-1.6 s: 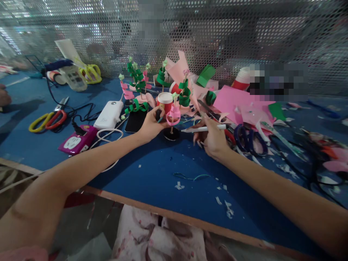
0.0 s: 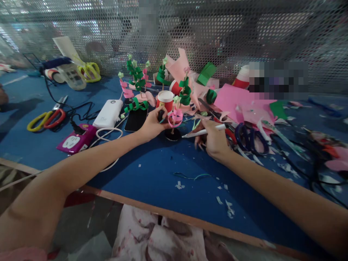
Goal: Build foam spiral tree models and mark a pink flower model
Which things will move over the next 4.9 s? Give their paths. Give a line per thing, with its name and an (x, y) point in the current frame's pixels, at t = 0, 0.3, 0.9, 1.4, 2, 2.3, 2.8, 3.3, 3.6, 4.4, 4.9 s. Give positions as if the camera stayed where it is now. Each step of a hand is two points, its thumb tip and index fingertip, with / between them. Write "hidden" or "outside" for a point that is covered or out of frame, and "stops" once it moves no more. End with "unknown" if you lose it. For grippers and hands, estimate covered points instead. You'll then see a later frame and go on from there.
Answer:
right hand: (200, 116)/(193, 130) (203, 114)/(197, 129) (201, 116)/(197, 132) (196, 119)/(192, 135) (194, 120)/(193, 137) (204, 114)/(198, 130) (199, 118)/(195, 136) (208, 112)/(201, 126) (201, 116)/(197, 129) stops

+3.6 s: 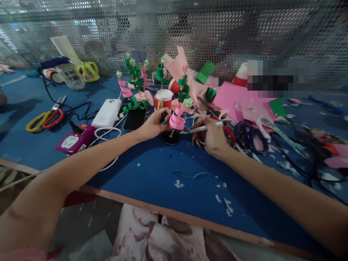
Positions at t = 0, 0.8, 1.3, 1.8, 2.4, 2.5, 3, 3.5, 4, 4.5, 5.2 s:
white marker pen: (202, 128) (203, 129) (203, 130) (201, 132) (201, 132) (200, 133) (201, 131) (201, 131) (198, 134) (198, 134) (202, 131)
right hand: (200, 114)/(196, 128) (200, 114)/(196, 129) (200, 113)/(196, 130) (197, 117)/(196, 130) (197, 118)/(195, 130) (196, 118)/(196, 131) (197, 116)/(196, 131) (199, 115)/(196, 131) (192, 119)/(193, 134) (193, 118)/(194, 134) (198, 116)/(197, 130)

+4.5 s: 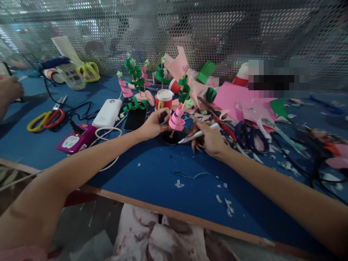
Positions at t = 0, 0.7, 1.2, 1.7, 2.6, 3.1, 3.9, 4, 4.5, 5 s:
pink foam spiral tree on black base: (177, 121) (176, 121) (166, 109) (161, 107) (165, 110) stops
white marker pen: (198, 134) (202, 131) (206, 124) (207, 121) (211, 135) (210, 138) (211, 138) (210, 138) (208, 141) (209, 141)
left hand: (180, 132)/(164, 121) (180, 131)/(163, 121) (171, 117)/(156, 111) (165, 113)/(159, 107) (171, 119)/(161, 110) stops
right hand: (193, 118)/(194, 134) (198, 116)/(197, 130) (216, 108)/(210, 123) (221, 105)/(210, 121) (207, 126)/(197, 132) (202, 129)/(190, 132) (205, 127)/(192, 130) (204, 129)/(191, 132) (201, 132)/(188, 137) (200, 134)/(188, 138)

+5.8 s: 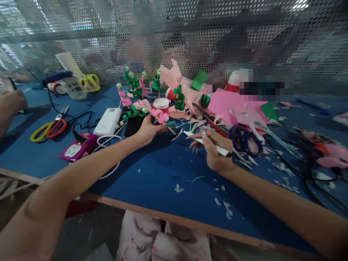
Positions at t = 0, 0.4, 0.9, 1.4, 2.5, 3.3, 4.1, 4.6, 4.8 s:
white marker pen: (208, 143) (206, 144) (203, 146) (202, 149) (204, 145) (201, 150) (202, 148) (207, 143) (206, 144)
right hand: (201, 135)/(190, 138) (198, 137)/(190, 142) (195, 139)/(188, 143) (193, 142)/(183, 146) (197, 138)/(185, 141) (193, 144)/(184, 149) (194, 141)/(184, 145) (203, 134)/(191, 138) (201, 135)/(189, 139)

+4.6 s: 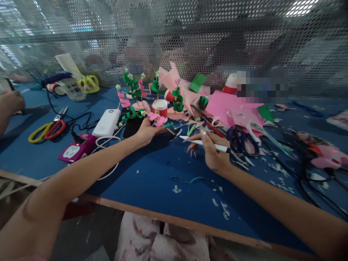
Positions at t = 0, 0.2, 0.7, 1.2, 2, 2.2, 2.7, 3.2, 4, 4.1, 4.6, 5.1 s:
white marker pen: (204, 144) (204, 145) (208, 141) (207, 143) (207, 143) (206, 144) (209, 139) (210, 144) (207, 144) stops
right hand: (201, 135)/(189, 139) (199, 137)/(187, 140) (206, 131)/(193, 135) (208, 131)/(192, 139) (208, 133)/(192, 140) (206, 133)/(192, 140) (212, 127)/(197, 135) (211, 134)/(194, 138) (205, 133)/(191, 139) (206, 134)/(192, 139) (205, 132)/(190, 140) (208, 130)/(194, 138)

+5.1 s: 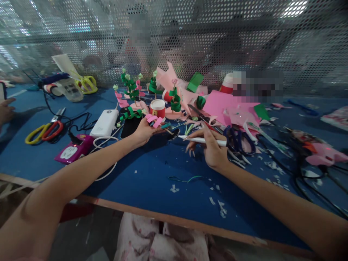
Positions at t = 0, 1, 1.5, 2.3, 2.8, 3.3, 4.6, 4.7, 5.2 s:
white marker pen: (203, 141) (202, 139) (202, 137) (197, 140) (202, 141) (195, 150) (195, 150) (196, 148) (197, 147)
right hand: (205, 129)/(191, 137) (202, 128)/(190, 137) (202, 126)/(190, 135) (196, 130)/(185, 139) (198, 132)/(186, 137) (186, 146)/(177, 147) (187, 144)/(177, 148) (187, 144)/(177, 148) (190, 141)/(180, 146)

